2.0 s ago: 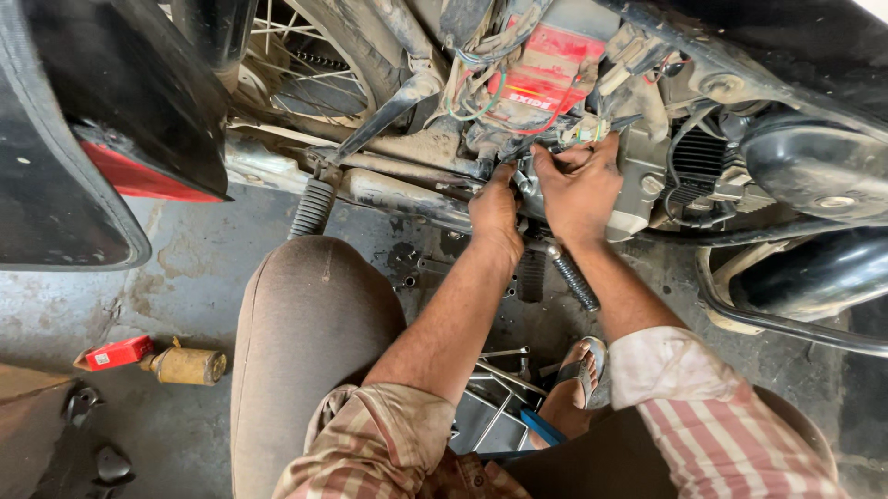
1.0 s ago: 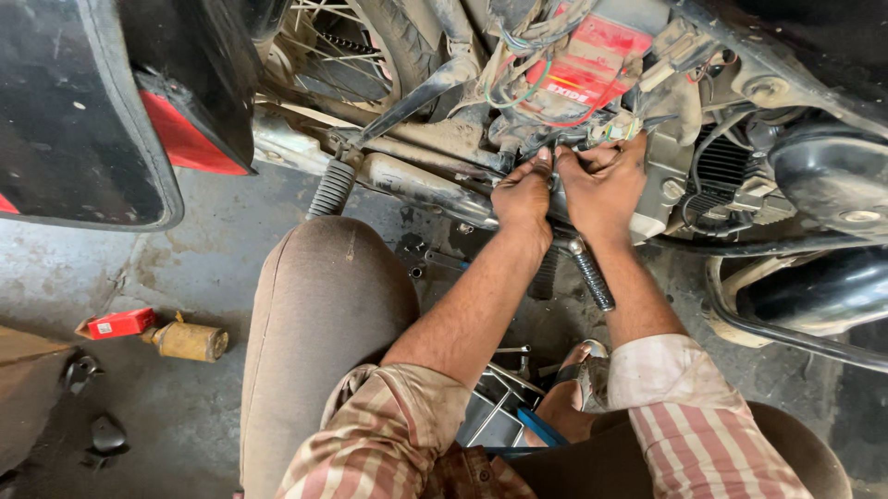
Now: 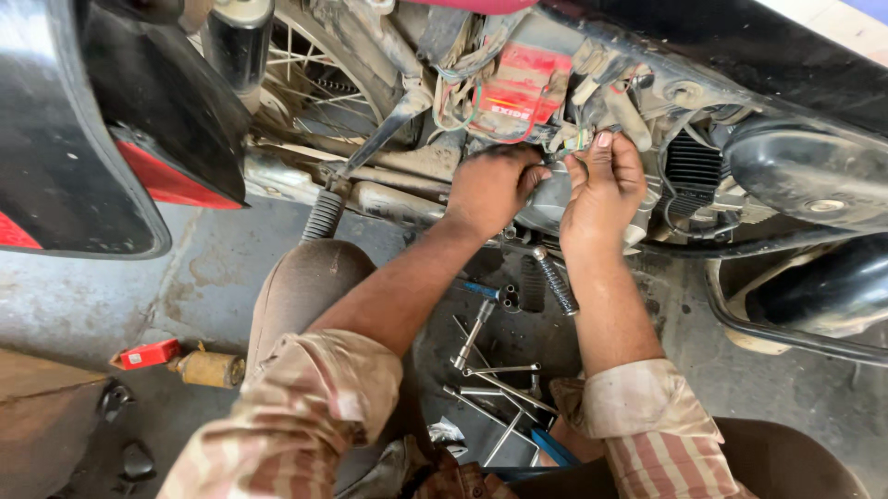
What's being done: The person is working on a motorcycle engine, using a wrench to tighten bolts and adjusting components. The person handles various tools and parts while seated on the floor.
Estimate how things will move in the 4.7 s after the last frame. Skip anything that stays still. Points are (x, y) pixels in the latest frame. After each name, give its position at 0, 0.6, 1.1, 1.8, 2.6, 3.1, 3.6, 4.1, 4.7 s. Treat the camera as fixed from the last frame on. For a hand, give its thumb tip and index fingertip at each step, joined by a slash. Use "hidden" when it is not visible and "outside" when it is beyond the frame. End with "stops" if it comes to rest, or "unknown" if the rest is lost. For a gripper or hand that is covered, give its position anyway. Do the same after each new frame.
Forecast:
small steel spanner: hidden hidden hidden (597, 142) (555, 181) (551, 180) (556, 176) (553, 174) (552, 169)
right hand: (604, 138)/(602, 135) (608, 133)/(603, 133) (605, 133)/(601, 130) (614, 145)/(604, 140) (556, 187)/(561, 170) (556, 181)/(564, 166) (549, 180)/(559, 162) stops

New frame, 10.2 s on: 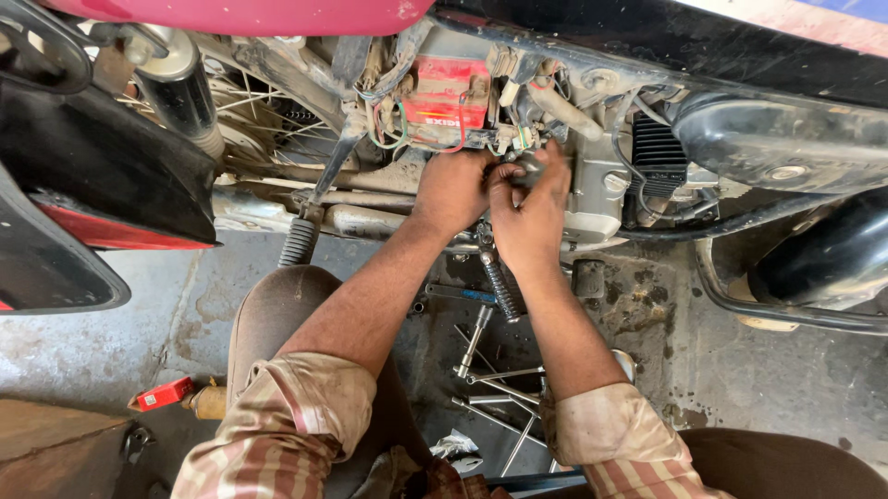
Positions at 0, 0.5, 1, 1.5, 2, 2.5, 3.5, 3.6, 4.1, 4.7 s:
left hand: (506, 175)/(493, 171) (511, 155)/(490, 173) (517, 182)/(493, 172) (516, 175)/(494, 173) (514, 174)/(493, 172) (515, 172)/(485, 179) (517, 165)/(486, 175) (515, 160)/(485, 175) (501, 174)/(491, 169) (504, 174)/(490, 170)
right hand: (503, 182)/(540, 154) (517, 184)/(533, 168) (525, 186)/(551, 160) (513, 185)/(546, 158) (527, 183)/(555, 158) (539, 183)/(562, 169) (540, 172)/(536, 169) (539, 172)/(535, 168) (513, 166)/(517, 156) (508, 155)/(517, 158)

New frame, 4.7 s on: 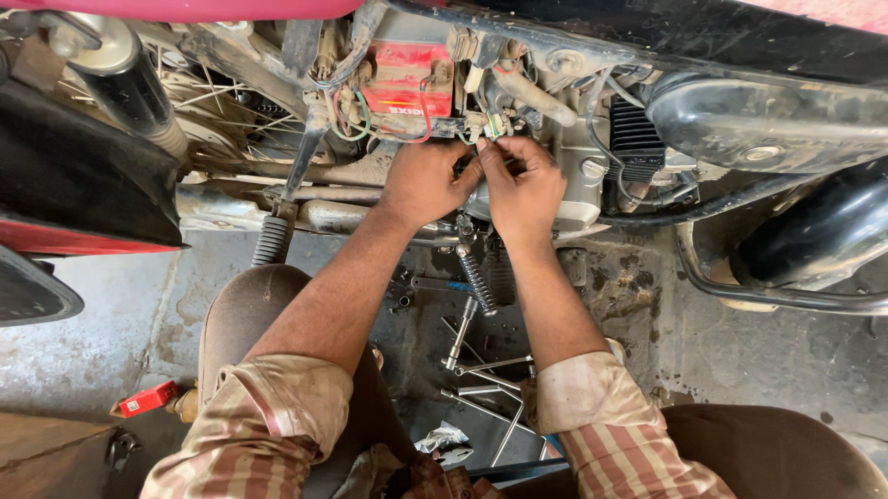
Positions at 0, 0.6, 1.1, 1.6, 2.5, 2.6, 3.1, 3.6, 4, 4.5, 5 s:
bunch of steel T-handle wrenches and spanners: (491, 376) (491, 376) (491, 376) (491, 376) (509, 374) (516, 364) (544, 329) (531, 312) (539, 327) (528, 336) (540, 319)
red-handled pliers: hidden (434, 457) (434, 457) (434, 457) (437, 467) (437, 468) (438, 473) (455, 389) (413, 376) (418, 419) (412, 393)
small clear plastic packet: (444, 441) (444, 441) (444, 441) (444, 441) (444, 441) (444, 441) (457, 417) (468, 397) (424, 346) stops
left hand: (482, 163)/(468, 159) (429, 227)/(439, 216) (406, 350)/(401, 345) (384, 341)/(390, 327) (481, 466)/(476, 453) (481, 480)/(475, 463) (447, 460)/(437, 445) (473, 387)/(465, 392) (437, 362)/(424, 374) (452, 424)/(457, 416) (446, 411)/(452, 404)
right hand: (485, 144)/(495, 146) (512, 314)/(504, 327) (483, 337)/(495, 326) (500, 340)/(502, 342) (506, 393)/(507, 380) (510, 386)/(511, 373) (548, 350)/(547, 340) (526, 324)/(528, 315) (519, 335)/(535, 337) (498, 352)/(518, 362) (520, 336)/(527, 338)

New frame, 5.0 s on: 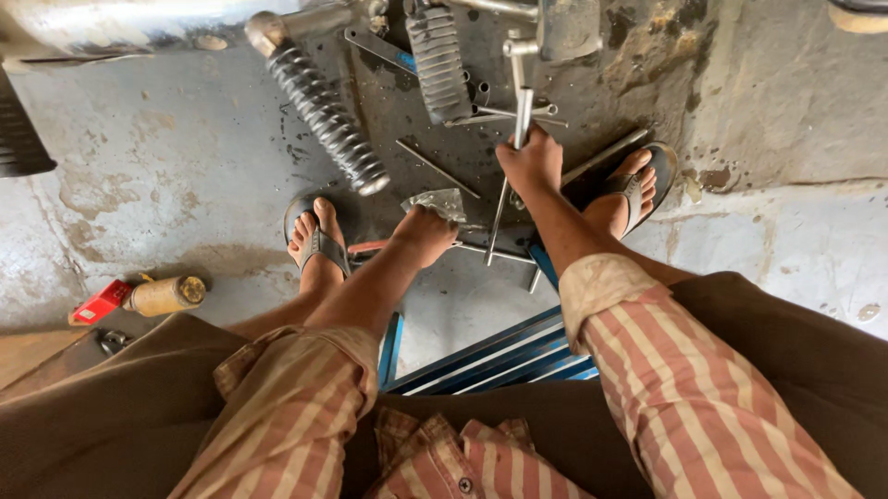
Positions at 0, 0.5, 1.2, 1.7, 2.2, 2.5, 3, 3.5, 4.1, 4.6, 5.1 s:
bunch of steel T-handle wrenches and spanners: (520, 132) (529, 98) (561, 129) (610, 146) (606, 153) (603, 154) (590, 157) (524, 187) (502, 174) (504, 181) (499, 175)
red-handled pliers: (377, 249) (384, 269) (374, 254) (394, 243) (399, 228) (409, 244) (326, 100) (328, 79) (322, 149) (383, 257) (373, 271)
slim steel T-handle wrench: (493, 252) (497, 271) (494, 264) (507, 271) (519, 282) (485, 322) (444, 188) (486, 116) (481, 124) (433, 146) (421, 156)
blue-handled multi-socket tool: (405, 60) (405, 60) (405, 60) (405, 60) (405, 60) (405, 60) (405, 60) (456, 70) (452, 81) (406, 174) (382, 202)
left hand: (433, 244)/(439, 234) (442, 283)/(442, 266) (431, 266)/(426, 255) (441, 279)/(439, 269) (453, 287)/(448, 277) (441, 308)/(443, 296) (384, 153)/(380, 140) (408, 107)/(402, 96) (409, 139)/(401, 132) (411, 206)/(406, 202) (409, 214)/(398, 221)
right hand: (506, 144)/(516, 144) (512, 90)/(526, 95) (530, 133)/(542, 142) (591, 154)/(599, 154) (579, 164)/(595, 163) (577, 159)/(595, 161) (551, 154)/(553, 161) (478, 192)/(477, 194) (459, 165)/(457, 180) (469, 165)/(479, 188) (471, 159)/(487, 178)

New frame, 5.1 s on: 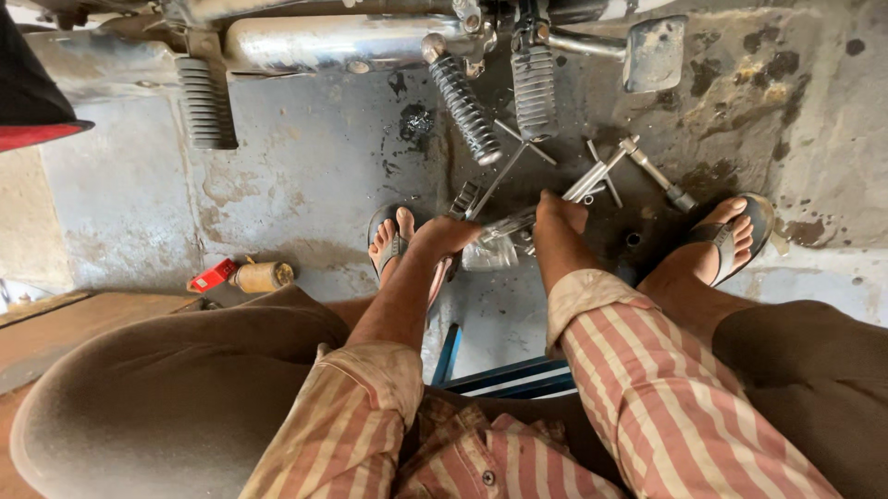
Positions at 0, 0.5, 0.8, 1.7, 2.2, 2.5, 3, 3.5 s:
bunch of steel T-handle wrenches and spanners: (572, 197) (580, 191) (587, 193) (631, 202) (611, 204) (614, 208) (631, 217) (645, 219)
red-handled pliers: (441, 274) (448, 260) (448, 262) (457, 249) (454, 253) (457, 246) (447, 233) (437, 245)
slim steel T-handle wrench: (501, 175) (503, 172) (506, 171) (569, 173) (576, 169) (578, 166) (566, 165) (558, 172)
blue-handled multi-socket tool: (465, 205) (478, 188) (476, 197) (536, 189) (545, 203) (554, 199) (551, 197) (542, 204)
left hand: (479, 230)/(467, 237) (475, 224)/(464, 228) (473, 228)/(464, 237) (529, 234)/(517, 215) (530, 243)/(520, 232) (526, 231)/(525, 222) (513, 225)/(516, 207) (507, 233)/(511, 217)
right hand: (544, 187)/(556, 207) (559, 194)/(574, 203) (565, 196)/(581, 204) (597, 214)/(614, 212) (578, 217)/(605, 217) (583, 215)/(596, 228) (606, 231)/(618, 234) (623, 235)/(639, 239)

